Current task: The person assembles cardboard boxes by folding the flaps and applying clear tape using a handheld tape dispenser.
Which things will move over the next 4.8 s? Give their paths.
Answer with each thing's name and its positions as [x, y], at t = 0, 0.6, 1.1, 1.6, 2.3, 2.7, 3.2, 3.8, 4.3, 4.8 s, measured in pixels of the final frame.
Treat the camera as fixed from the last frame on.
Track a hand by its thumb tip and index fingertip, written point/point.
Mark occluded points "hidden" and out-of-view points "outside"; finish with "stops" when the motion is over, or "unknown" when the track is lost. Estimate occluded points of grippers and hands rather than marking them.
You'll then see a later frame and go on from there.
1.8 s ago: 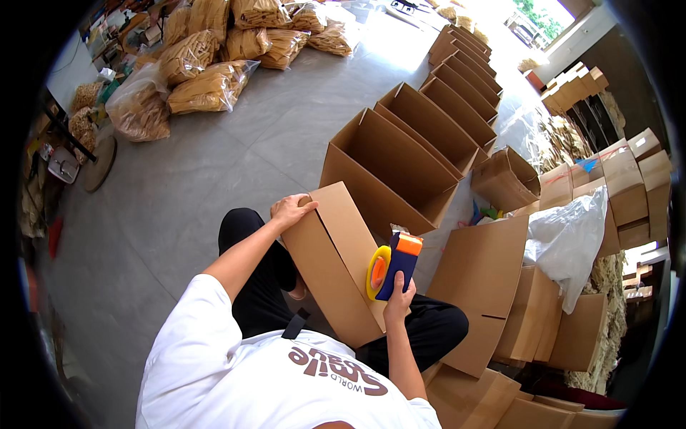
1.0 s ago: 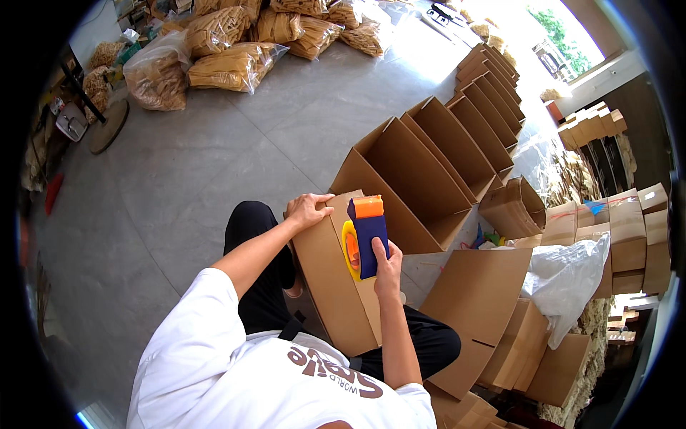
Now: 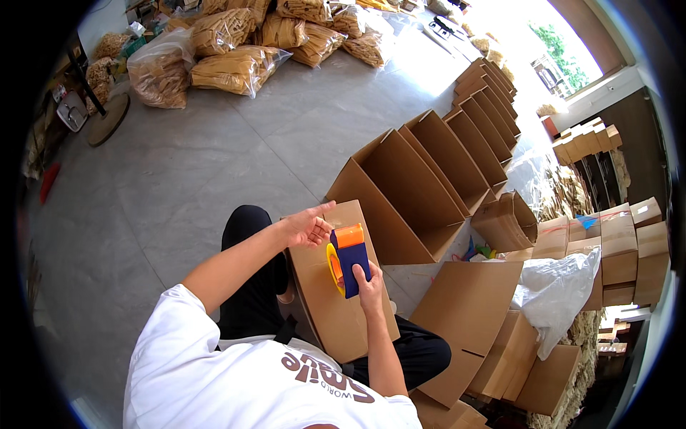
blue and orange tape dispenser: [349, 261] [344, 274] [341, 274] [364, 321] [347, 291] [371, 355] [325, 313] [374, 332] [492, 351] [435, 329]
brown cardboard box: [339, 282] [339, 282] [334, 280] [337, 279] [317, 217] [310, 214] [311, 214] [328, 257] [389, 174] [432, 180]
left hand: [333, 210]/[331, 228] [313, 175]/[309, 175] [303, 214]/[295, 217] [321, 202]/[311, 211] [328, 230]/[329, 200] [327, 242]/[325, 202] [332, 237]/[327, 205] [317, 194]/[301, 195] [243, 170]/[238, 124] [333, 233]/[322, 227]
right hand: [354, 263]/[349, 264] [347, 286]/[349, 282] [345, 285]/[346, 282] [375, 328]/[369, 326] [355, 300]/[354, 300] [368, 351]/[372, 355] [326, 302]/[329, 315] [392, 319]/[383, 319] [472, 367]/[478, 355] [435, 339]/[433, 334]

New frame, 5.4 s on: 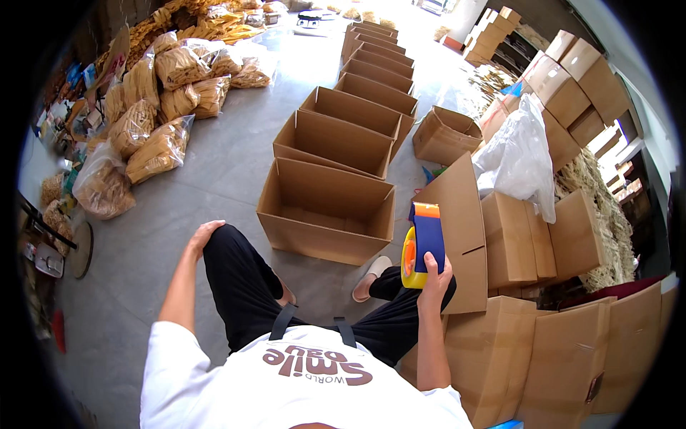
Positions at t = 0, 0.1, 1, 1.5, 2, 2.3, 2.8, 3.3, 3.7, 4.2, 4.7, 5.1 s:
blue and orange tape dispenser: [424, 246] [428, 244] [498, 277] [510, 258] [481, 251] [492, 230] [507, 171] [319, 245] [324, 250] [353, 230] [348, 176] [365, 193]
brown cardboard box: [458, 231] [458, 231] [458, 231] [458, 231] [443, 225] [436, 219] [402, 131] [273, 238] [284, 247] [289, 235] [308, 238] [301, 245]
left hand: [220, 221]/[225, 225] [226, 220]/[232, 222] [300, 221]/[298, 209] [261, 215]/[257, 214] [273, 215]/[270, 214] [269, 216]/[266, 215] [260, 206]/[241, 175] [254, 202]/[243, 204] [249, 207]/[236, 199] [269, 219]/[272, 215] [315, 289]/[311, 276] [245, 205]/[239, 195]
right hand: [432, 251]/[427, 248] [439, 251]/[433, 248] [488, 281]/[498, 279] [490, 262]/[508, 259] [460, 255]/[482, 255] [471, 244]/[496, 237] [475, 200]/[516, 179] [305, 270]/[327, 247] [304, 279]/[334, 256] [336, 251]/[360, 238] [329, 194]/[354, 181] [345, 217]/[375, 205]

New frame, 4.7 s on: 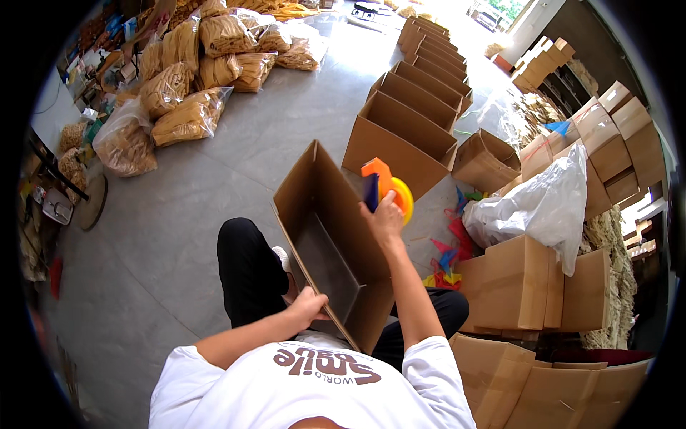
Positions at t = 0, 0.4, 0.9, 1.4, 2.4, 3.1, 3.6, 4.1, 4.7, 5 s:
blue and orange tape dispenser: [385, 190] [402, 215] [403, 299] [415, 237] [386, 251] [374, 239] [336, 232] [338, 237] [340, 246] [338, 249]
brown cardboard box: [332, 247] [324, 253] [342, 252] [347, 246] [335, 260] [337, 260] [343, 262] [337, 258] stops
left hand: [329, 298]/[326, 283] [270, 197]/[265, 184] [304, 243]/[296, 202] [299, 248]/[304, 223] [310, 212]/[296, 202] [310, 215]/[294, 201] [313, 217]/[296, 203] [314, 206]/[318, 221] [282, 189]/[278, 192] [303, 225]/[298, 225]
right hand: [362, 204]/[390, 196] [377, 236]/[409, 229] [406, 310]/[410, 300] [420, 248]/[419, 242] [397, 250]/[388, 256] [385, 240]/[376, 243] [347, 229]/[345, 237] [351, 235]/[347, 240] [347, 249]/[351, 252] [347, 251]/[350, 253]

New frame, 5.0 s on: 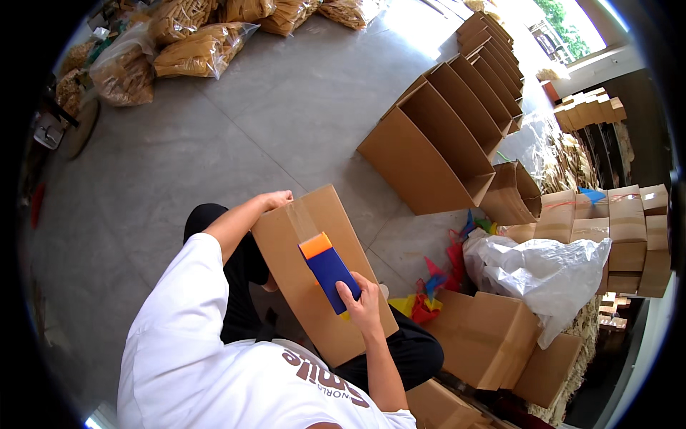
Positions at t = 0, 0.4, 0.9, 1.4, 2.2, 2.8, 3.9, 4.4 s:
blue and orange tape dispenser: [329, 273] [330, 270] [371, 352] [341, 282] [323, 277] [379, 316] [503, 368] [501, 369]
brown cardboard box: [324, 275] [325, 278] [330, 286] [304, 217] [305, 220] [305, 221] [327, 249] [326, 255]
left hand: [297, 209]/[292, 205] [300, 185]/[294, 194] [304, 186]/[294, 195] [310, 214]/[309, 181] unknown
right hand: [338, 282]/[341, 280] [338, 276]/[337, 275] [383, 351]/[382, 353] [352, 278]/[353, 282] [318, 271]/[330, 282] [396, 306]/[381, 307] [493, 350]/[516, 358] [388, 303]/[372, 289]

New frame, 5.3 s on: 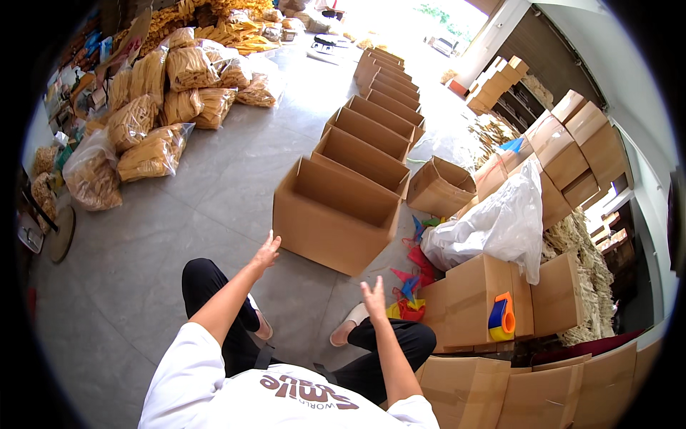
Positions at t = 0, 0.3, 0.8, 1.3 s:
left hand: [280, 235]/[268, 232] [297, 246]/[285, 231] [223, 270]/[223, 263] [213, 287]/[224, 283]
right hand: [361, 282]/[378, 275] [337, 286]/[356, 274] [398, 329]/[403, 312] [391, 329]/[383, 320]

